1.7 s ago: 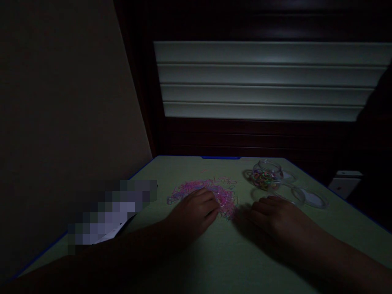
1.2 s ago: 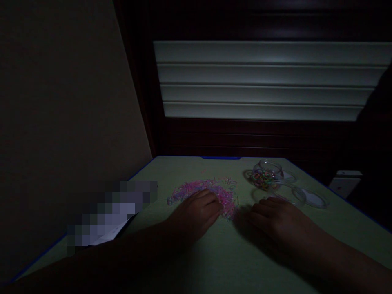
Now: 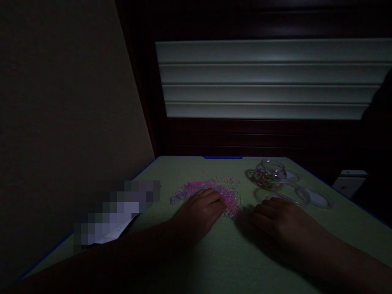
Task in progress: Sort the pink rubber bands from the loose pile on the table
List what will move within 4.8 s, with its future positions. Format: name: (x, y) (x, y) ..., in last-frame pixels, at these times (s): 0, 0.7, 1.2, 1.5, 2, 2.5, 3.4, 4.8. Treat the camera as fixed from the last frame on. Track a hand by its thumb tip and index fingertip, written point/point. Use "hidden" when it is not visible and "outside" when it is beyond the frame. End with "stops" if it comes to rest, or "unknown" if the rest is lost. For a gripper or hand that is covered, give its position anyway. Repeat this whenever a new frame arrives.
left hand: (224, 211)/(226, 211) (223, 210)/(229, 209) (224, 209)/(226, 209) (223, 206)/(226, 208) (229, 234)/(232, 234) (233, 254)/(232, 255) (224, 216)/(227, 217) (229, 224)/(226, 227)
right hand: (254, 228)/(253, 230) (255, 227)/(256, 231) (254, 228)/(254, 230) (254, 227)/(254, 230) (250, 236)/(243, 234) (248, 266)/(233, 245) (257, 224)/(248, 222) (261, 224)/(250, 217)

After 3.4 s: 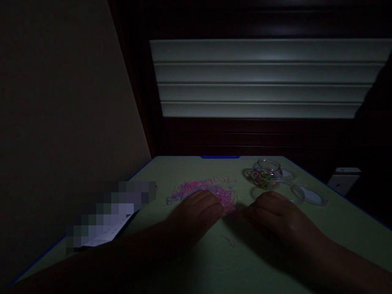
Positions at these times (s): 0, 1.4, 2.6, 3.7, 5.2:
left hand: (220, 215)/(223, 216) (225, 223)/(222, 226) (221, 223)/(222, 227) (224, 222)/(222, 225) (217, 237)/(218, 242)
right hand: (253, 223)/(243, 221) (256, 223)/(246, 216) (299, 192)/(288, 186) (274, 202)/(262, 194) (251, 230)/(244, 228)

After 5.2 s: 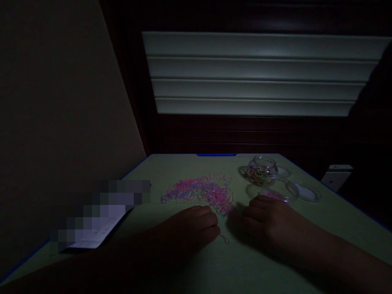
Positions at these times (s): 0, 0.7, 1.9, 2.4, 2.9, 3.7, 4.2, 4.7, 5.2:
pink rubber band: (224, 238) (220, 223) (228, 227) (229, 227) (236, 213) hidden hidden hidden hidden
left hand: (211, 236)/(212, 241) (212, 226)/(213, 231) (214, 235)/(212, 239) (215, 233)/(213, 237) (213, 231)/(210, 237) stops
right hand: (245, 228)/(239, 226) (245, 227)/(246, 230) (243, 235)/(238, 236) (244, 232)/(242, 237) (250, 222)/(243, 220) (278, 196)/(264, 183) (291, 194)/(278, 189) stops

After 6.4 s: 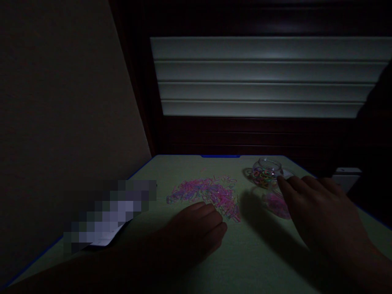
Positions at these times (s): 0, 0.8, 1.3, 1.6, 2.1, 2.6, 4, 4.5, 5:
pink rubber band: hidden hidden hidden hidden hidden hidden (240, 216) (238, 216) (248, 201)
left hand: (219, 231)/(216, 237) (211, 213)/(211, 217) (211, 215)/(210, 219) (212, 212)/(211, 217) (209, 213)/(211, 215) (210, 213)/(216, 212) (225, 228)/(226, 230) (226, 228)/(229, 225) (224, 226)/(225, 227)
right hand: (298, 197)/(282, 189) (258, 224)/(258, 229) (257, 224)/(257, 230) (258, 224)/(259, 230) (257, 225)/(257, 230) (257, 224)/(255, 228) (255, 225)/(252, 234) (255, 225)/(252, 230) (270, 210)/(258, 205)

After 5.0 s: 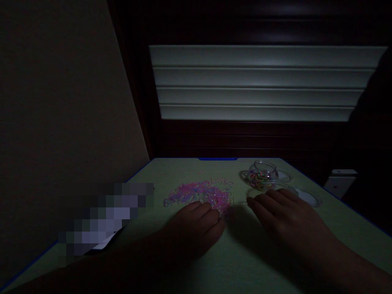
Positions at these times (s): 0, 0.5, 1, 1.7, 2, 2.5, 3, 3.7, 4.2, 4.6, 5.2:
left hand: (218, 228)/(219, 228) (217, 227)/(218, 228) (217, 227)/(217, 229) (216, 228)/(216, 230) (216, 228)/(216, 230) (214, 222)/(213, 224) (219, 221)/(218, 221) (220, 216)/(219, 218) (218, 214)/(218, 218) (216, 215)/(218, 217) (221, 224)/(221, 222)
right hand: (262, 211)/(250, 207) (284, 201)/(270, 191) (295, 201)/(283, 197) (294, 200)/(280, 195) (281, 199)/(268, 191) (253, 225)/(251, 228) (254, 223)/(252, 229) (253, 223)/(251, 228) (251, 224)/(250, 230) (251, 225)/(251, 231) (248, 226)/(246, 230)

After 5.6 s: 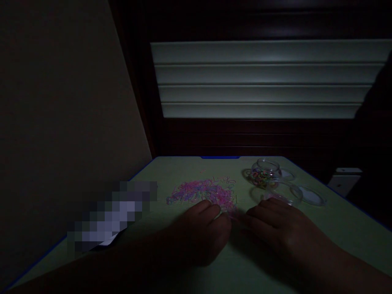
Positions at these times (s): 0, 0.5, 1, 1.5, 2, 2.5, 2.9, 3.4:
pink rubber band: (236, 217) (237, 218) (237, 215) (240, 210) hidden hidden hidden hidden
left hand: (225, 231)/(224, 230) (227, 233)/(223, 235) (229, 234)/(226, 233) (227, 233)/(233, 227) (226, 229)/(225, 229) (225, 227)/(223, 227) (223, 225)/(225, 223) (219, 219)/(218, 220)
right hand: (250, 230)/(252, 236) (251, 229)/(248, 235) (253, 226)/(248, 231) (258, 219)/(250, 220) (298, 198)/(285, 194) (301, 199)/(289, 198) (296, 199)/(281, 193) (260, 223)/(254, 227)

